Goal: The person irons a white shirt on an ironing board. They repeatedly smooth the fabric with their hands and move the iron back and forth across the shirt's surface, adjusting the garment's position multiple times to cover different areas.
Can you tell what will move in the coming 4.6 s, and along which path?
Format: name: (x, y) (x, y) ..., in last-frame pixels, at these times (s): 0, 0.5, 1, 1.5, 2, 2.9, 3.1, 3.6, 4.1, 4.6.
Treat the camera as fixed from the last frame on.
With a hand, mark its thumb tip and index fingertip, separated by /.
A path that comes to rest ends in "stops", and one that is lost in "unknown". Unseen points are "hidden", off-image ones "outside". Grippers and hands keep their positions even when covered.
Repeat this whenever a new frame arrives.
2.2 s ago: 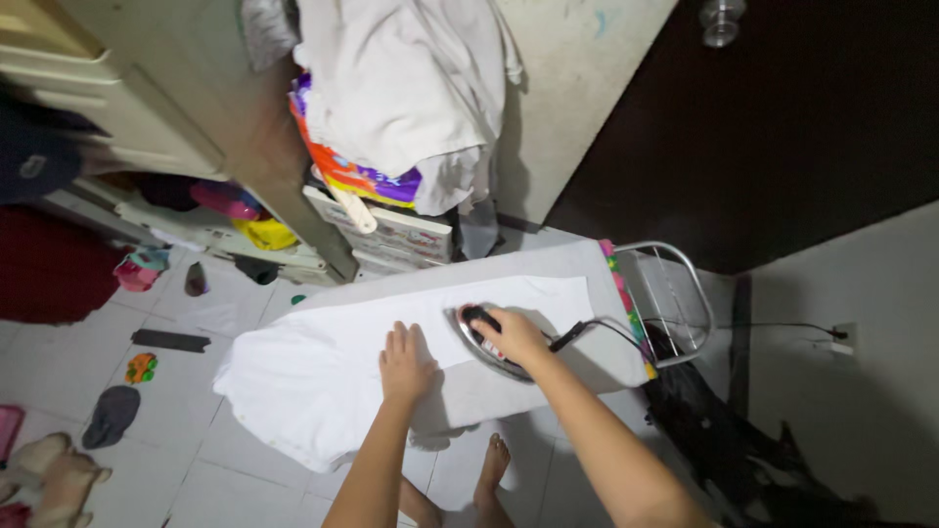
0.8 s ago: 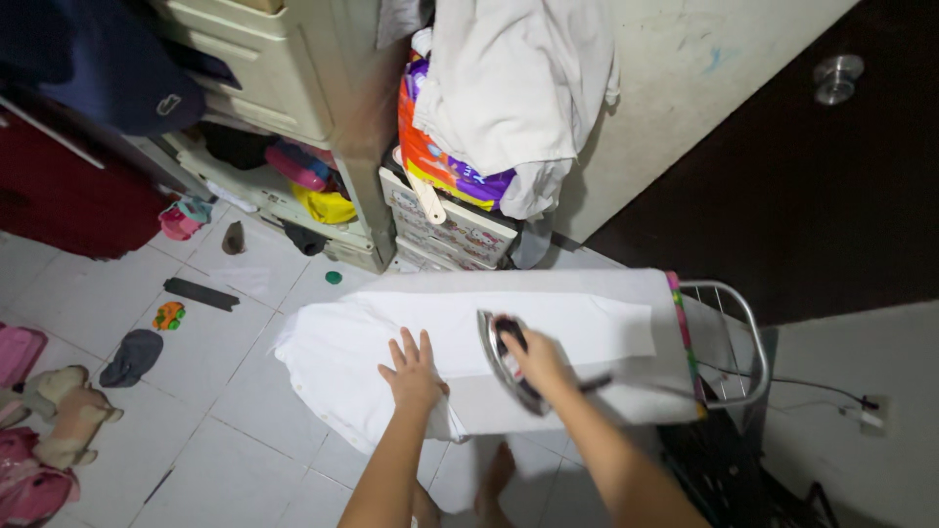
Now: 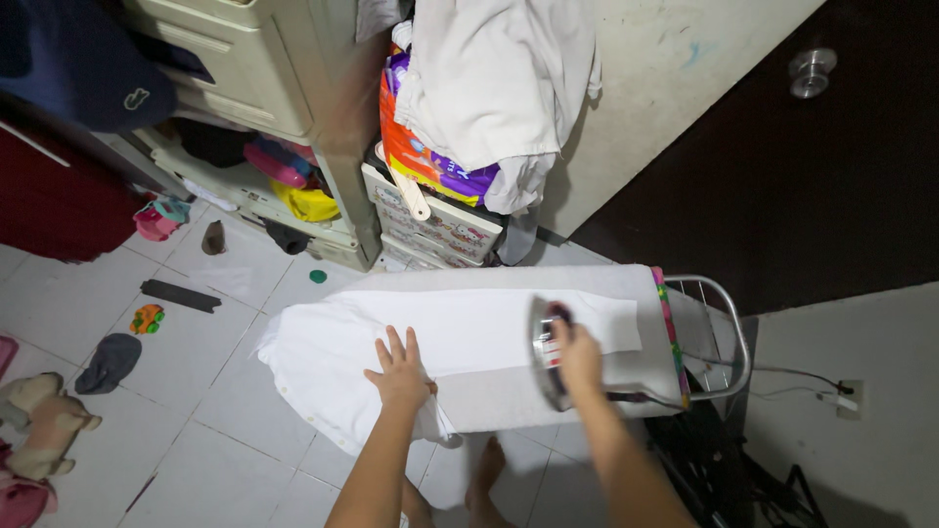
black and silver clothes iron: (552, 353) (570, 339) (504, 324) (383, 325) (424, 370) (507, 359) (575, 344) (622, 332) (654, 339) (718, 352)
white long-sleeved shirt: (374, 352) (395, 357) (390, 353) (374, 376) (374, 367) (385, 355) (387, 349) (378, 360) stops
left hand: (435, 392)/(408, 329) (376, 326)/(361, 299) (335, 289)/(333, 290) (353, 359)/(335, 338) (382, 404)/(343, 357) (380, 404)/(342, 352) (378, 402)/(343, 352) (466, 365)/(454, 329) (464, 367)/(453, 325) (504, 373)/(502, 337)
right hand: (557, 321)/(566, 338) (570, 313)/(578, 320) (498, 306)/(507, 309) (367, 309)/(378, 304) (414, 355)/(417, 341) (502, 329)/(516, 334) (576, 313)/(587, 327) (624, 301)/(635, 319) (654, 308)/(660, 320) (709, 316)/(713, 329)

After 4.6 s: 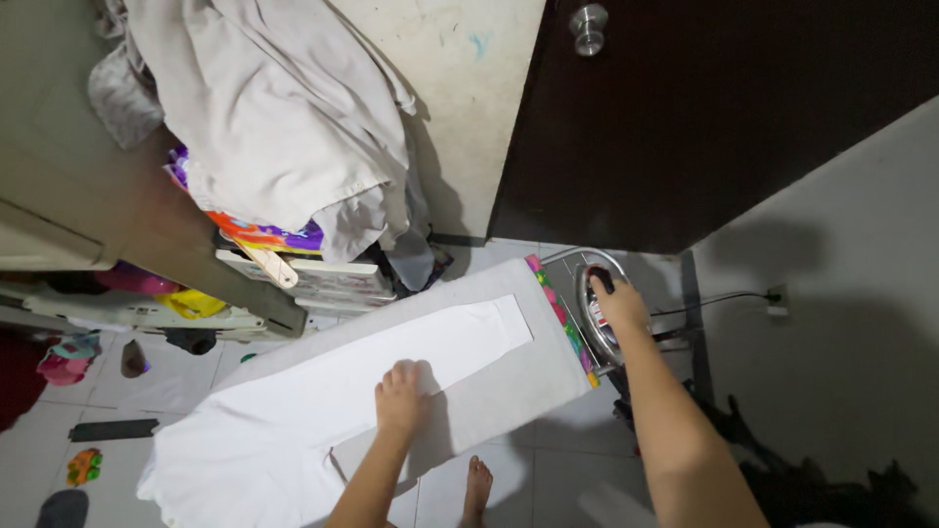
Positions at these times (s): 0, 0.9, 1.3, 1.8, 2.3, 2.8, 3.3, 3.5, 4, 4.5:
white long-sleeved shirt: (286, 433) (297, 430) (304, 441) (291, 442) (296, 415) (313, 424) (362, 401) (361, 402) (379, 406) (374, 402)
left hand: (425, 398)/(414, 364) (213, 450)/(184, 433) (195, 439)/(187, 420) (194, 438)/(189, 426) (192, 356)/(189, 351) (151, 374)/(154, 369) (185, 402)/(189, 401) (160, 417)/(165, 417) stops
right hand: (593, 278)/(606, 287) (400, 362)/(390, 329) (353, 381)/(350, 354) (381, 347)/(387, 341) (384, 322)/(393, 282) (423, 386)/(435, 361) (454, 296)/(456, 272) (503, 343)/(511, 312) (549, 297)/(555, 289) (472, 302)/(481, 283)

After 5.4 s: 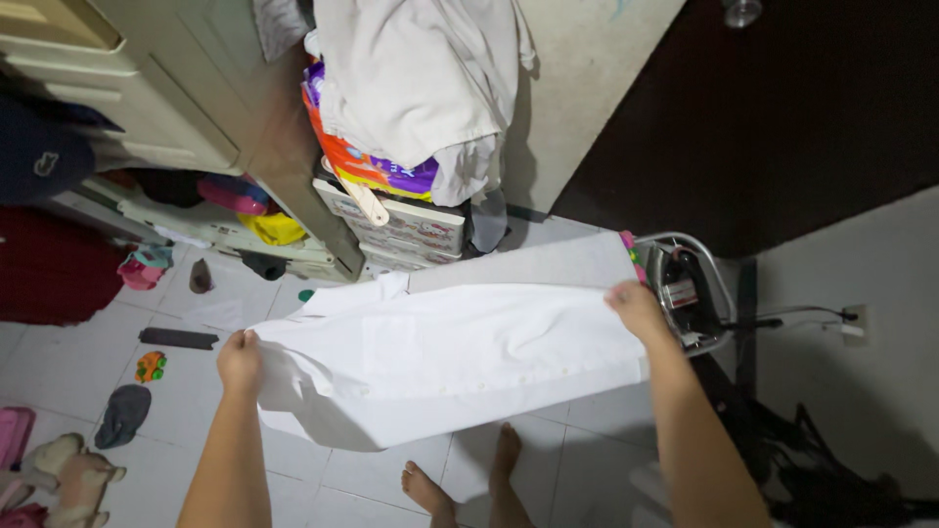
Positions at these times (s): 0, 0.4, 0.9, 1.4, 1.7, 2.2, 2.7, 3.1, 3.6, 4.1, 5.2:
white long-sleeved shirt: (440, 356) (417, 364) (424, 361) (453, 360) (448, 353) (468, 353) (474, 337) (467, 346) (456, 344) (464, 345) (463, 336)
left hand: (250, 328)/(250, 329) (250, 330)/(251, 333) (255, 339)/(258, 337) (279, 348)/(286, 342) (279, 363)/(282, 354) (347, 310)/(337, 315) (310, 247)/(304, 247) (319, 319)/(301, 318) (292, 341)/(274, 340) (287, 390)/(271, 388) (340, 418)/(321, 397)
right hand: (604, 301)/(611, 298) (588, 341)/(599, 363) (614, 317)/(625, 325) (663, 260)/(664, 262) (619, 244)/(625, 246) (605, 241)/(608, 242) (591, 236)/(600, 235) (612, 259)/(623, 246) (612, 340)/(642, 327) (628, 342)/(637, 339) (634, 345)/(636, 333)

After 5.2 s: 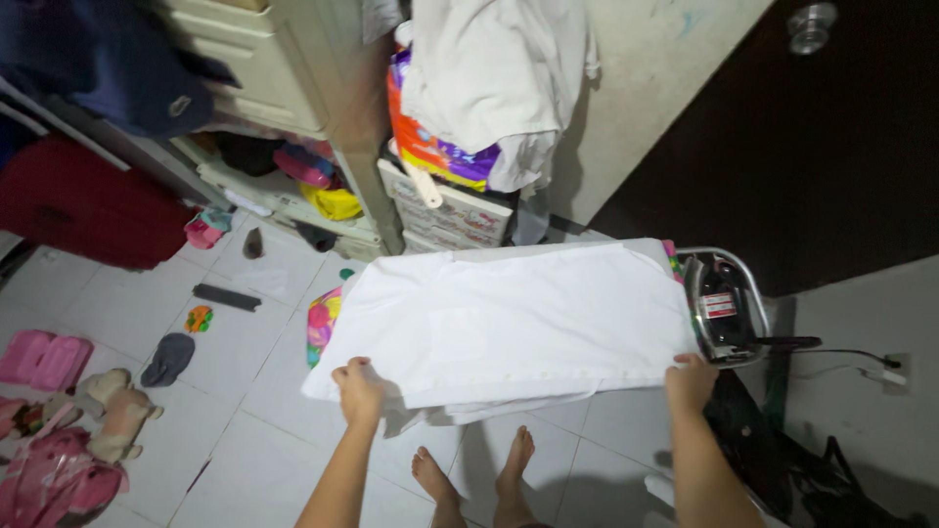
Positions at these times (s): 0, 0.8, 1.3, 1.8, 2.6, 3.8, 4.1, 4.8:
black and silver clothes iron: (719, 307) (728, 311) (726, 314) (672, 317) (686, 322) (683, 309) (674, 282) (687, 323)
white long-sleeved shirt: (506, 326) (509, 332) (496, 329) (481, 325) (485, 315) (504, 321) (494, 319) (487, 327)
left hand: (382, 385)/(367, 363) (481, 350)/(476, 316) (506, 359)/(487, 307) (508, 363)/(490, 306) (603, 272)/(624, 264) (524, 313)/(511, 276) (525, 348)/(503, 281) (521, 348)/(505, 287)
right hand: (674, 359)/(677, 348) (733, 300)/(747, 302) (719, 293)/(729, 305) (667, 288)/(682, 302) (664, 321)/(672, 317) (665, 301)/(677, 310) (658, 263)/(665, 274) (677, 304)/(678, 312)

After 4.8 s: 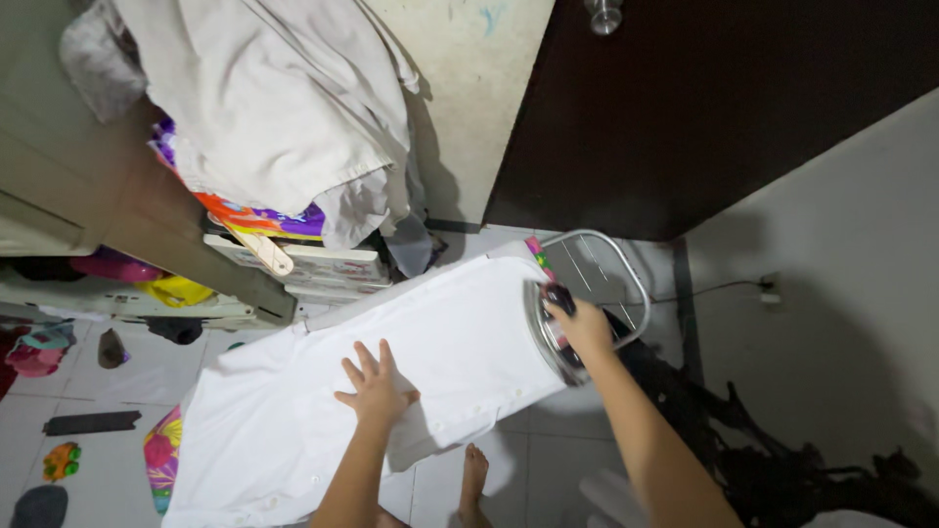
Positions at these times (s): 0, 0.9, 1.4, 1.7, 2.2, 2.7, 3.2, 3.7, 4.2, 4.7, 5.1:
black and silver clothes iron: (556, 331) (539, 348) (566, 334) (577, 346) (555, 321) (617, 360) (626, 354) (609, 350) (547, 349) (534, 366) (519, 331)
left hand: (417, 400)/(381, 342) (420, 402)/(384, 344) (420, 402)/(384, 344) (421, 400)/(385, 342) (419, 399)/(383, 343) (429, 375)/(421, 340) (533, 379)/(538, 363) (519, 408)/(533, 399) (378, 415)/(320, 376) (381, 435)/(325, 378) (382, 437)/(327, 378)
right hand: (548, 309)/(553, 313) (533, 327)/(546, 316) (560, 312)/(568, 320) (571, 318)/(580, 329) (547, 298)/(553, 302) (618, 337)/(631, 345) (628, 329)/(636, 341) (606, 326)/(617, 332) (540, 327)/(554, 334) (524, 356)/(539, 346) (501, 315)/(517, 319)

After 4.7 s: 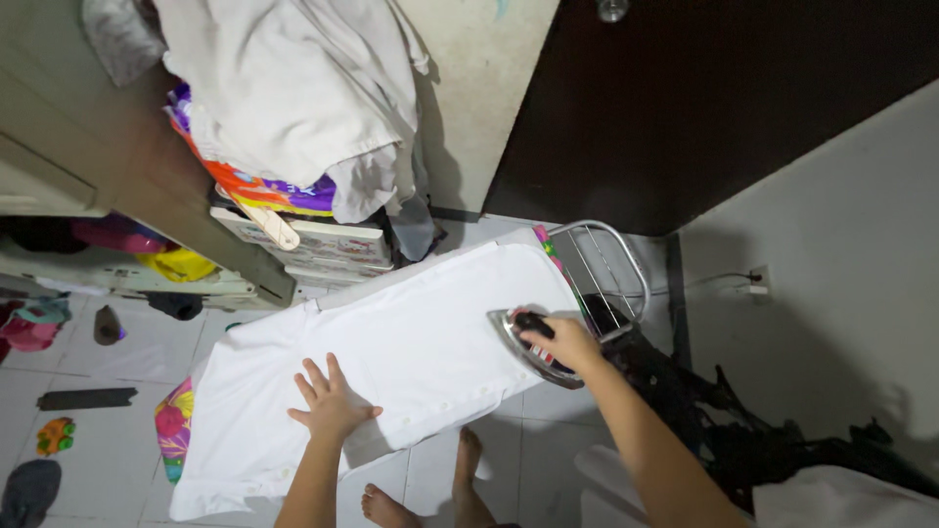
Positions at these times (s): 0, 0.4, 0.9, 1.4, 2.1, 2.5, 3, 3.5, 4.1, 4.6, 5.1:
black and silver clothes iron: (536, 348) (521, 313) (497, 295) (436, 324) (528, 285) (410, 317) (349, 355) (265, 418) (241, 436) (254, 460) (260, 463)
white long-sleeved shirt: (367, 374) (373, 371) (377, 368) (382, 367) (385, 362) (381, 376) (402, 380) (402, 379) (407, 369) (413, 369) (415, 371)
left hand: (382, 412)/(328, 354) (383, 413)/(329, 354) (383, 414)/(331, 355) (385, 415)/(333, 352) (386, 414)/(332, 353) (331, 393)/(300, 365) (224, 446)/(215, 447) (227, 448)/(223, 452) (229, 454)/(226, 457) (233, 462)/(216, 456) (236, 465)/(224, 451)
right hand: (526, 337)/(540, 328) (504, 296)/(520, 301) (485, 275)/(503, 291) (418, 318)/(426, 318) (512, 264)/(524, 270) (387, 315)/(403, 304) (325, 361)/(346, 345) (231, 429)/(249, 406) (199, 447)/(230, 431) (217, 479)/(253, 454) (227, 487)/(260, 454)

